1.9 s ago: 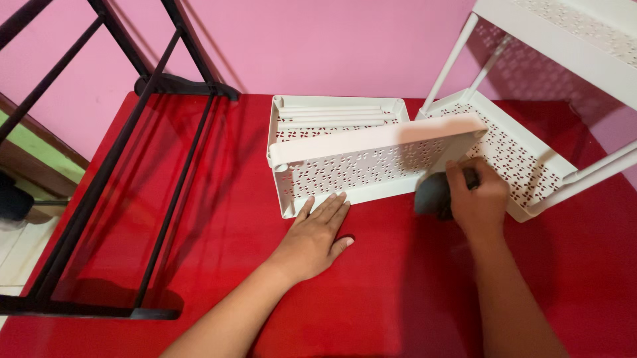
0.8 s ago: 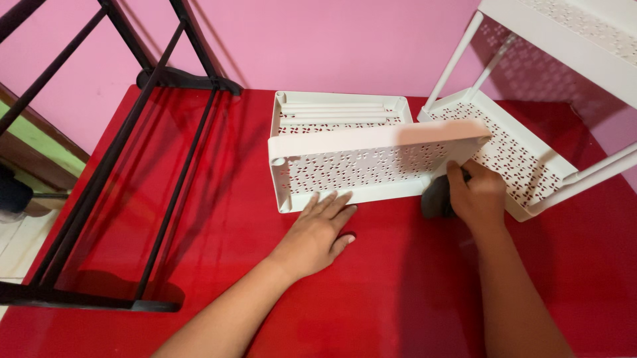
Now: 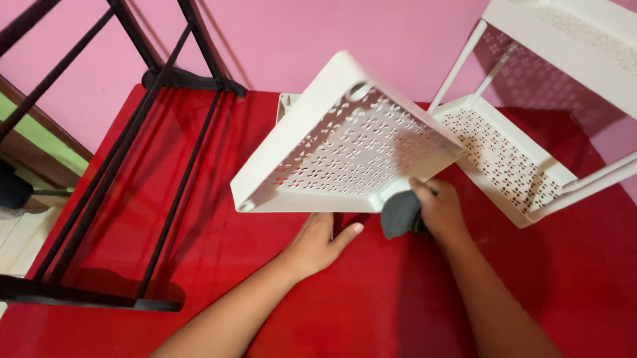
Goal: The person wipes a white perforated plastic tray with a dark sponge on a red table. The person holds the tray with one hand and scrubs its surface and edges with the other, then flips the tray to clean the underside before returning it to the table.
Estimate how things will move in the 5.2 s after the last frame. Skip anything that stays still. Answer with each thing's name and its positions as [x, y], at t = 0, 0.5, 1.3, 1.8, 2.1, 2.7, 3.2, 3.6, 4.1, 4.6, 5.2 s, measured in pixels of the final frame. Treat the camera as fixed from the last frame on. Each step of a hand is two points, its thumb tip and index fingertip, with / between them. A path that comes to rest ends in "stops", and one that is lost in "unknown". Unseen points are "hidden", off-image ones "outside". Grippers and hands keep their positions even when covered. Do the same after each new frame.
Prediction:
white perforated plastic tray: [350, 147] [381, 126] [405, 125] [403, 121] [405, 122] [401, 119] [408, 125] stops
dark sponge: [403, 214] [374, 232] [355, 215] [371, 193] [358, 208] [360, 199] [366, 201] [382, 207] [387, 208] stops
left hand: [359, 227]/[345, 194] [337, 204]/[324, 177] [341, 207]/[330, 173] [339, 209]/[328, 169] [336, 215]/[331, 170] [340, 216]/[333, 185] [340, 216]/[332, 191] [337, 218]/[333, 191] stops
right hand: [414, 183]/[412, 198] [373, 249]/[364, 210] [363, 235]/[341, 206] [386, 208]/[365, 188] [356, 231]/[351, 200] [363, 223]/[351, 201] [370, 220]/[358, 201] [381, 219]/[375, 200] [386, 217]/[383, 200] stops

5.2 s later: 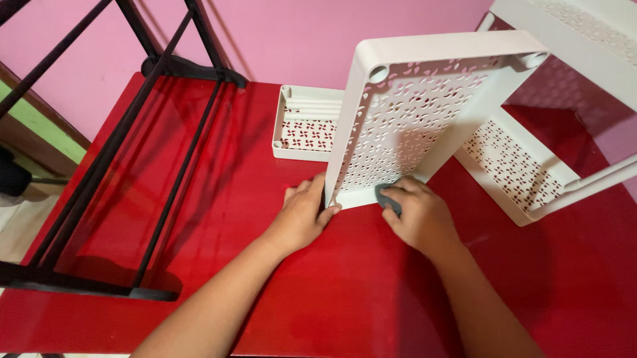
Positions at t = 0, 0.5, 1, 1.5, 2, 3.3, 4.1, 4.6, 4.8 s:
white perforated plastic tray: [411, 121] [413, 121] [413, 122] [408, 123] [418, 106] [413, 148] [411, 158] [411, 157] [405, 161]
dark sponge: [388, 198] [406, 190] [392, 198] [377, 204] [401, 185] [370, 224] [355, 214] [369, 209] [377, 201]
left hand: [337, 208]/[333, 178] [338, 208]/[332, 175] [338, 209]/[332, 174] [337, 210]/[332, 175] [326, 187]/[318, 153] [335, 192]/[321, 157] [339, 199]/[327, 161] [339, 208]/[330, 180] [329, 203]/[323, 174]
right hand: [387, 210]/[386, 191] [406, 192]/[405, 180] [388, 209]/[386, 192] [379, 216]/[372, 200] [400, 193]/[399, 173] [370, 229]/[361, 203] [360, 225]/[345, 206] [372, 220]/[362, 202] [380, 211]/[370, 191]

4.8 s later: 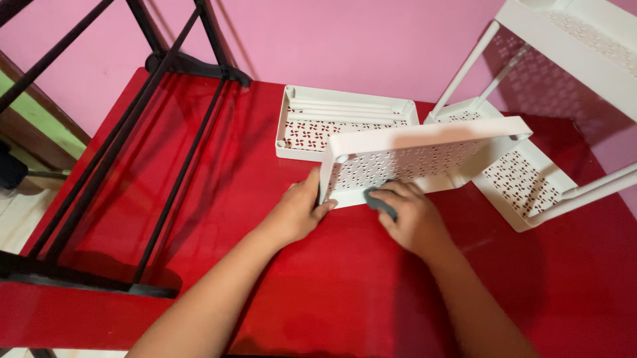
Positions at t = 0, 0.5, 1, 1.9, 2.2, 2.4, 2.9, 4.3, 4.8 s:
white perforated plastic tray: [408, 163] [406, 166] [408, 165] [377, 164] stops
dark sponge: [379, 203] [376, 204] [371, 209] [369, 207] [400, 204] [380, 206] [388, 208] [400, 198] [391, 202]
left hand: [332, 204]/[326, 174] [335, 204]/[325, 155] [348, 227]/[349, 211] [359, 242]/[351, 200] stops
right hand: [383, 213]/[372, 192] [377, 214]/[370, 194] [373, 221]/[366, 201] [372, 217]/[365, 196] [399, 215]/[395, 196] [381, 216]/[375, 197] [387, 217]/[383, 196] [398, 205]/[397, 188] [390, 213]/[388, 194]

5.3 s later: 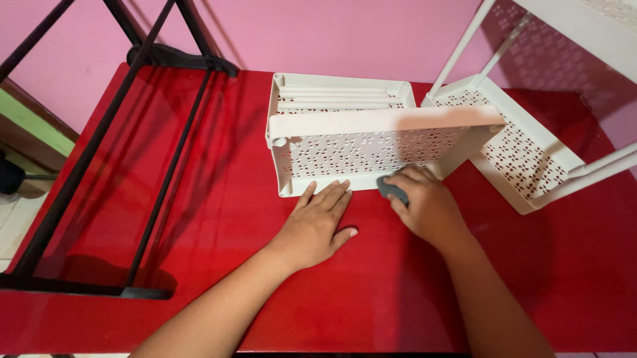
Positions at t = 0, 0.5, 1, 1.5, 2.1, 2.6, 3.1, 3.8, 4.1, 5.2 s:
white perforated plastic tray: [372, 150] [373, 150] [374, 151] [376, 150] [374, 151] [374, 151] [387, 153] [370, 174] [361, 180] [361, 154]
dark sponge: [392, 190] [397, 189] [406, 190] [419, 180] [395, 202] [451, 195] [455, 215] [392, 220] [397, 236] [317, 144]
left hand: [354, 232]/[347, 190] [355, 232]/[347, 190] [355, 231]/[348, 190] [355, 232]/[348, 191] [355, 232]/[347, 190] [353, 229]/[350, 193] [335, 192]/[335, 187] [283, 174]/[262, 131] [251, 157]/[231, 106] [299, 167]/[297, 148]
right hand: [390, 199]/[388, 182] [395, 198]/[394, 182] [404, 200]/[404, 183] [422, 188]/[421, 176] [397, 214]/[391, 196] [445, 203]/[455, 204] [449, 204]/[442, 201] [382, 221]/[393, 220] [396, 243]/[386, 222] [305, 159]/[290, 142]

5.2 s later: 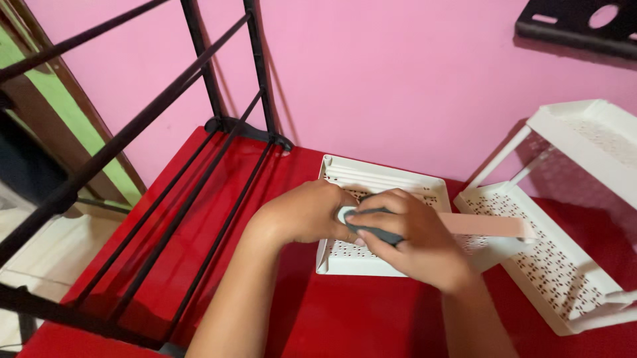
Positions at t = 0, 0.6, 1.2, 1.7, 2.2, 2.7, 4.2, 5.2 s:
white perforated plastic tray: [413, 242] [414, 244] [414, 246] [419, 246] [423, 251] [423, 250] [393, 242] [392, 245]
dark sponge: [375, 227] [417, 227] [423, 230] [432, 231] [437, 235] [438, 234] [477, 223] [431, 230]
left hand: [352, 243]/[351, 223] [360, 247]/[356, 221] [402, 256]/[387, 206] [402, 241]/[382, 210] [404, 241]/[393, 211] [403, 242]/[383, 213] [400, 239]/[395, 208] [400, 239]/[390, 208]
right hand: [361, 238]/[351, 221] [397, 238]/[389, 221] [406, 240]/[398, 222] [417, 241]/[409, 224] [418, 242]/[410, 227] [417, 239]/[412, 224] [451, 231]/[450, 216] [414, 236]/[408, 224]

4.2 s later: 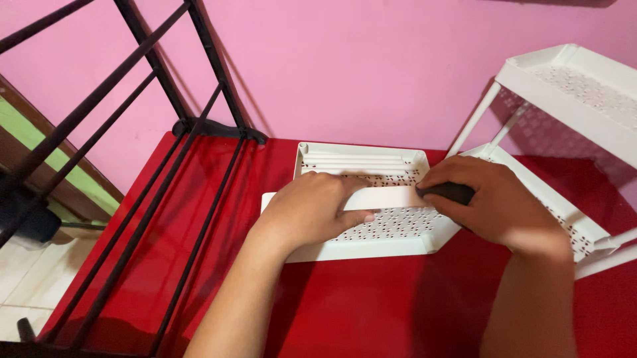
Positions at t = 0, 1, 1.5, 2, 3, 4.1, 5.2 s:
white perforated plastic tray: [366, 224] [365, 227] [364, 228] [362, 227] [364, 225] [372, 224] [413, 191]
dark sponge: [447, 192] [402, 205] [383, 208] [425, 201] [452, 201] [486, 193] [548, 159]
left hand: [371, 219]/[365, 188] [371, 220]/[360, 190] [365, 220]/[362, 195] [371, 219]/[364, 192] [370, 219]/[367, 194] [374, 220]/[370, 192] [380, 189]/[376, 172]
right hand: [422, 204]/[421, 188] [386, 215]/[380, 203] [367, 215]/[364, 202] [406, 207]/[401, 191] [427, 212]/[420, 197] [460, 205]/[452, 192] [516, 159]/[525, 129]

